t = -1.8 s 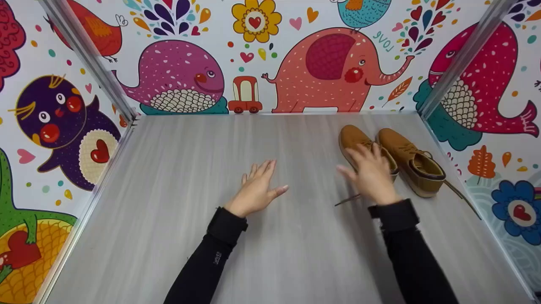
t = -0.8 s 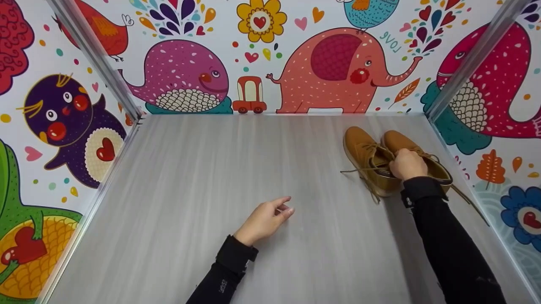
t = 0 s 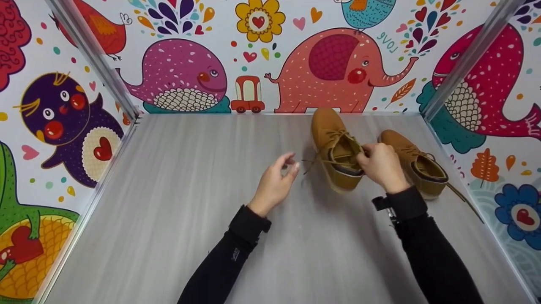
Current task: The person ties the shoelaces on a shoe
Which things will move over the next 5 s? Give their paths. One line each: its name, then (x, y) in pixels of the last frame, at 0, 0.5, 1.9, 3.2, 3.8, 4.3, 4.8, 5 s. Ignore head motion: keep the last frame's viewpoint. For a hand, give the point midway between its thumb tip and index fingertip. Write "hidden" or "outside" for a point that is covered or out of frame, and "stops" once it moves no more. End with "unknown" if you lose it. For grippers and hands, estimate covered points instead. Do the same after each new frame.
tan lace-up shoe: (336, 149) (302, 183) (298, 199) stops
brown shoelace: (330, 144) (300, 172) (286, 188) (304, 183) (314, 188) (314, 185) (298, 182) (294, 182)
left hand: (297, 164) (291, 183) (253, 195) (322, 137) (278, 167) (246, 193) (248, 201) (254, 201)
right hand: (361, 160) (321, 192) (315, 203) (334, 212) (342, 210) (325, 186) (282, 158) (277, 160)

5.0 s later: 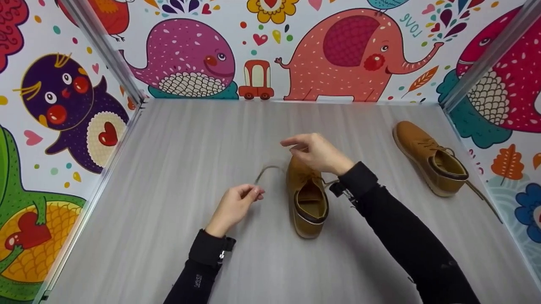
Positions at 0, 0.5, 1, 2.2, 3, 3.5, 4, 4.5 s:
brown shoelace: (304, 176) (306, 177) (311, 176) (311, 174) (316, 174) (314, 170) stops
left hand: (262, 194) (291, 179) (308, 175) (286, 178) (301, 183) (304, 174) (303, 173) (303, 178)
right hand: (287, 152) (322, 168) (330, 184) (366, 176) (352, 185) (323, 178) (312, 186) (327, 184)

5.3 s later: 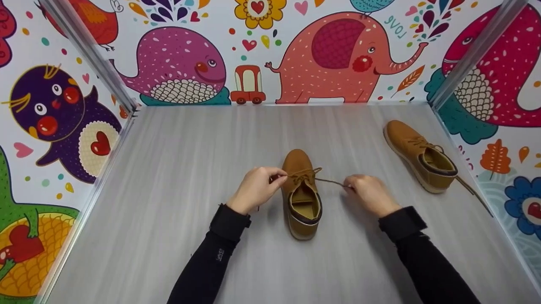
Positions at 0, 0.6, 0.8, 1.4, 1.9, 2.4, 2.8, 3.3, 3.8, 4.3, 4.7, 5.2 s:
brown shoelace: (305, 176) (305, 181) (303, 180) stops
left hand: (287, 181) (286, 185) (290, 183) (279, 185) (263, 192) (256, 193) (258, 180) (276, 147) (285, 175) (286, 176) (289, 169) (290, 182)
right hand: (345, 191) (350, 188) (319, 188) (320, 188) (336, 188) (338, 193) (338, 198) (336, 201) (336, 205) (338, 202) (337, 200) (338, 172)

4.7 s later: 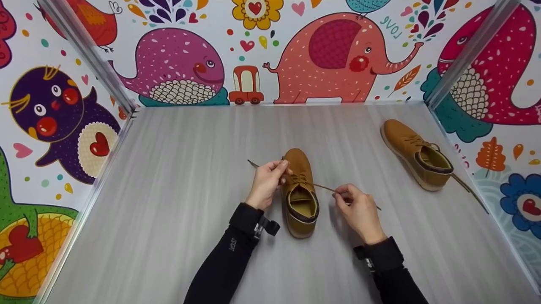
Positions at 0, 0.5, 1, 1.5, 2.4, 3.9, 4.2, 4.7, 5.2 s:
brown shoelace: (298, 181) (298, 180) (290, 173) (282, 174) (281, 176) (281, 191) (280, 189) (284, 183) (288, 183)
left hand: (287, 168) (288, 180) (287, 182) (286, 184) (277, 179) (265, 225) (266, 216) (272, 191) (290, 194)
right hand: (335, 198) (335, 170) (278, 154) (277, 166) (286, 189) (297, 175) stops

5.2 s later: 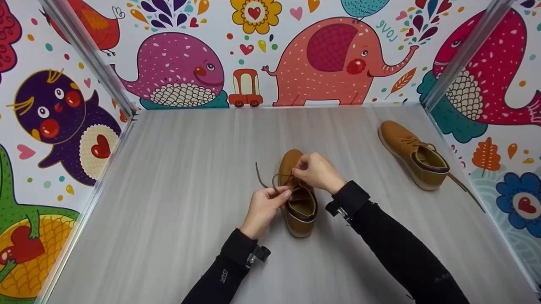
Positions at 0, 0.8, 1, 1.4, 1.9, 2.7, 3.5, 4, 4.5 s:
brown shoelace: (287, 182) (292, 180) stops
left hand: (290, 194) (284, 182) (287, 185) (287, 188) (288, 181) (291, 183) stops
right hand: (295, 176) (297, 176) (296, 176) (297, 176) (296, 177) (295, 174) (301, 191) (307, 184) (298, 179)

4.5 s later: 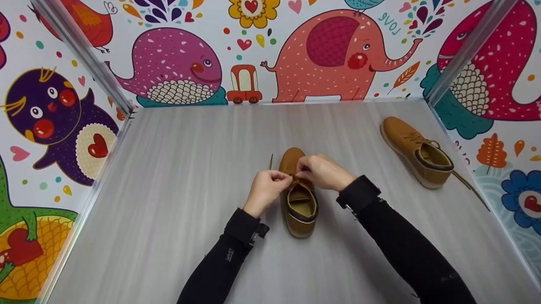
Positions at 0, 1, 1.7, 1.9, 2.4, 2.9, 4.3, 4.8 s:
left hand: (292, 183) (294, 187) (290, 177) (295, 179) (294, 182) (290, 183) (278, 188) (274, 188)
right hand: (297, 179) (306, 183) (302, 179) (300, 181) (299, 181) (306, 185) (320, 182) (319, 189)

